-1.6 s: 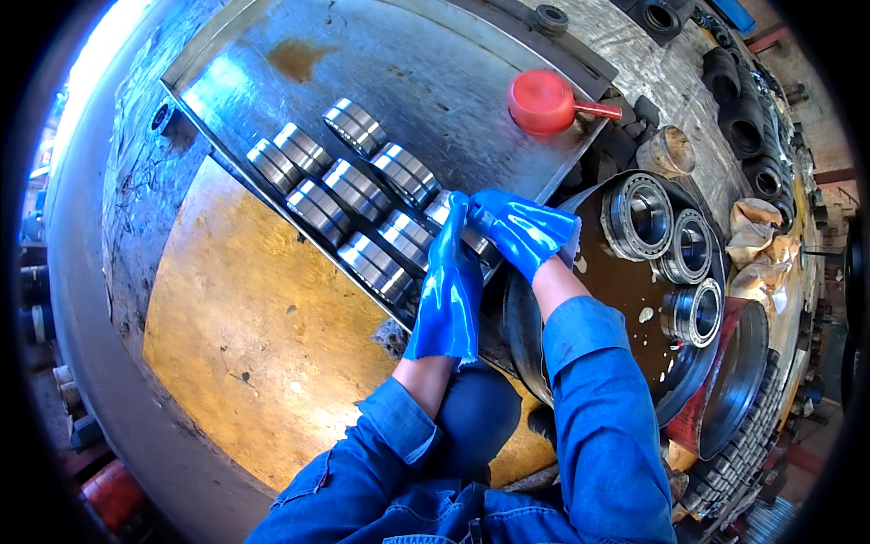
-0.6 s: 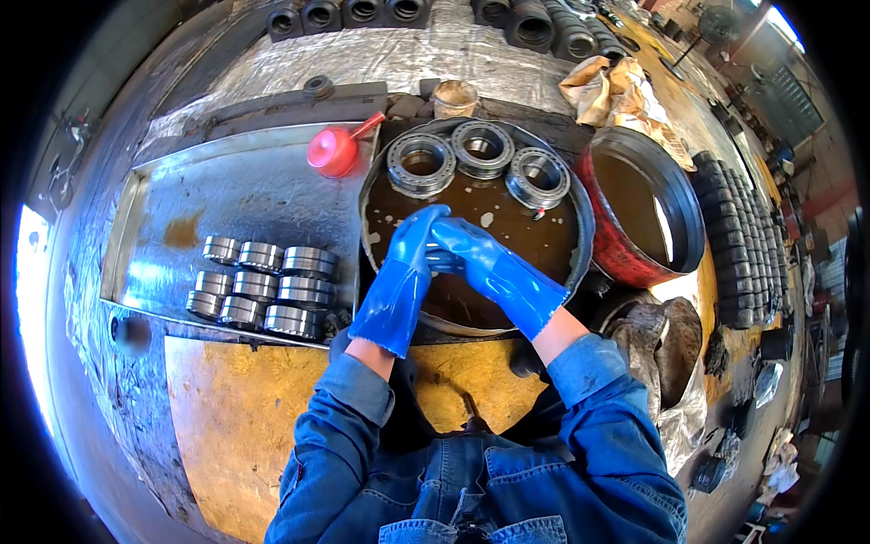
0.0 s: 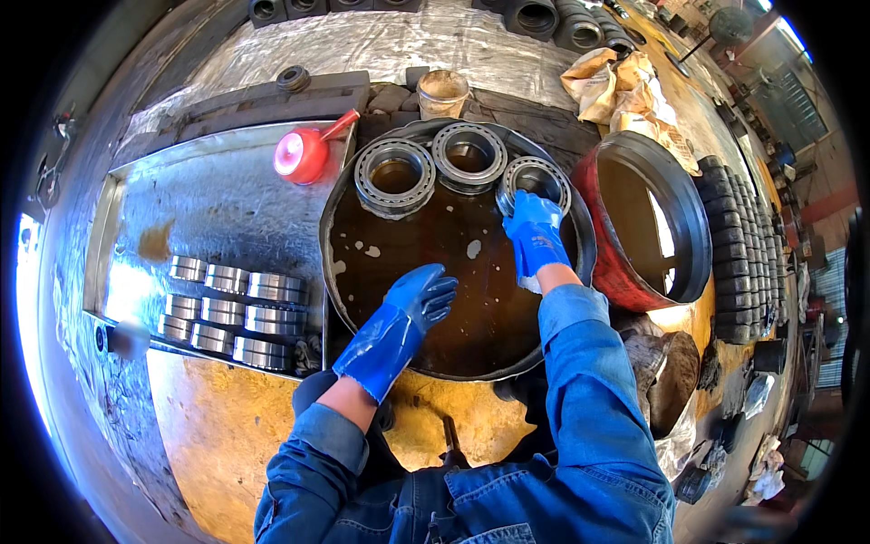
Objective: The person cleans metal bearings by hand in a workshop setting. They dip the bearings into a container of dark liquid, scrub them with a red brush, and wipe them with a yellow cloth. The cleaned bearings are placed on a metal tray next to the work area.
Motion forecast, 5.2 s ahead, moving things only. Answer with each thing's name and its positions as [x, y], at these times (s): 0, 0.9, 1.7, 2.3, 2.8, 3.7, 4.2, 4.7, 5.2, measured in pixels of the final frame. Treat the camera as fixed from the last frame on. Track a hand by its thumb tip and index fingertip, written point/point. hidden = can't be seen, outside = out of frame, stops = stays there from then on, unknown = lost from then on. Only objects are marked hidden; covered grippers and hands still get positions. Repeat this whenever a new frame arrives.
steel roller bearing: [534, 189] [473, 269] [429, 305] stops
left hand: [437, 268]/[442, 267] [445, 232]/[475, 240] [446, 300]/[428, 286] [434, 307]/[404, 285] stops
right hand: [511, 218]/[522, 201] [451, 257]/[469, 262] [426, 345]/[418, 328] [408, 326]/[399, 319] [421, 325]/[411, 317] [420, 323]/[408, 318] [408, 321]/[404, 310] [405, 318]/[400, 301] [410, 329]/[400, 311]

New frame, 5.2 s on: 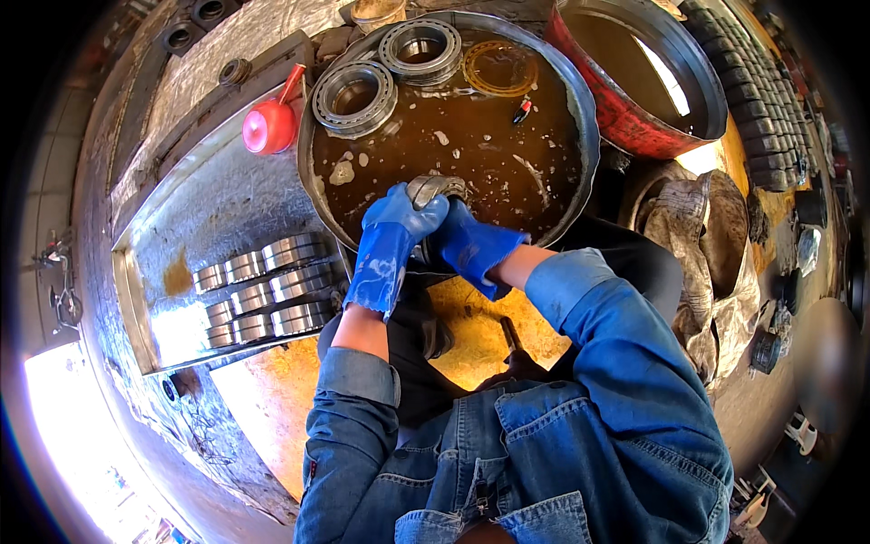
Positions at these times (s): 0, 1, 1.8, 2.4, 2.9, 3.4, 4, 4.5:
right hand: [429, 238]/[413, 225] [419, 240]/[412, 230] [437, 237]/[434, 238] [428, 236]/[421, 225] [440, 234]/[429, 228] [445, 247]/[436, 236] [437, 238]/[437, 236] [438, 237]/[430, 229]

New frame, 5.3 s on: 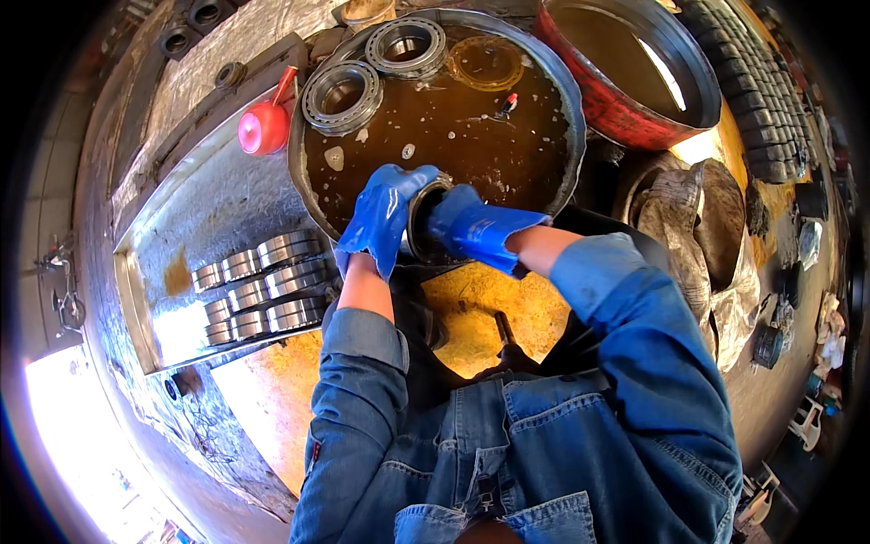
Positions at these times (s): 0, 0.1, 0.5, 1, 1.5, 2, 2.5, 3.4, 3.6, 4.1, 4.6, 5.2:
steel roller bearing: [427, 215] [433, 216] [409, 199] [410, 205] [413, 199] [413, 202] [421, 213] [410, 221] [417, 217] [423, 207] stops
brush with red-tipped black handle: [507, 106] [507, 106] [507, 106] [507, 106] [507, 106] [507, 106] [502, 105] [415, 192] [421, 152] [479, 147] [460, 150] [468, 143]
left hand: [432, 168]/[416, 183] [432, 165]/[419, 179] [430, 216]/[394, 208] [422, 211]/[414, 190] [422, 207]/[414, 189] [419, 223]/[364, 192] [421, 222]/[372, 195] [424, 215]/[383, 200] [420, 221]/[384, 200] [418, 228]/[394, 195] [421, 230]/[390, 203] [420, 210]/[396, 189]
right hand: [438, 231]/[434, 223] [467, 224]/[460, 214] [469, 213]/[467, 201] [459, 207]/[457, 208] [437, 214]/[435, 207] [477, 144]/[477, 151] [483, 119]/[488, 120] [404, 203]/[402, 195] [403, 164]/[414, 165] [460, 151]/[470, 151] [447, 150]/[449, 158] [448, 143]/[447, 153]

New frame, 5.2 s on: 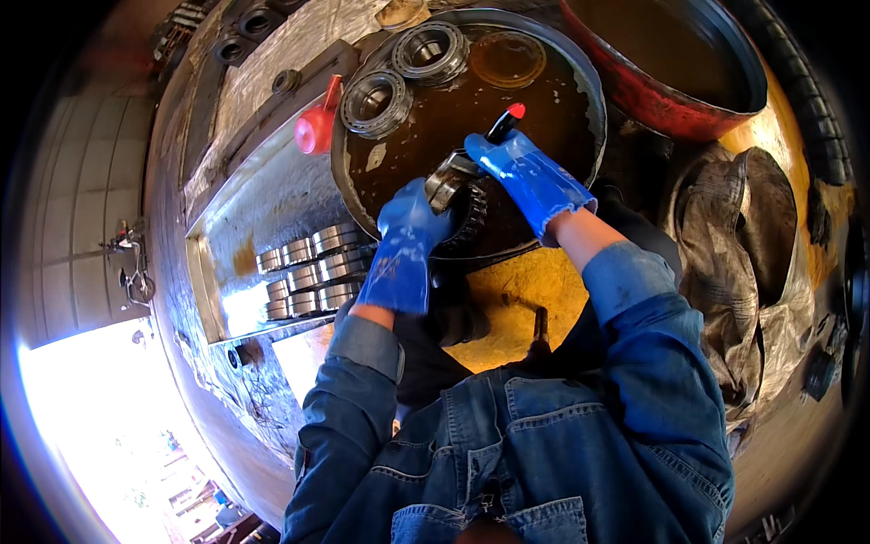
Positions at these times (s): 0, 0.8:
steel roller bearing: [455, 201] [439, 221]
brush with red-tipped black handle: [487, 141] [449, 160]
left hand: [448, 205]/[429, 186] [433, 239]/[409, 215]
right hand: [470, 142]/[475, 151] [436, 153]/[445, 168]

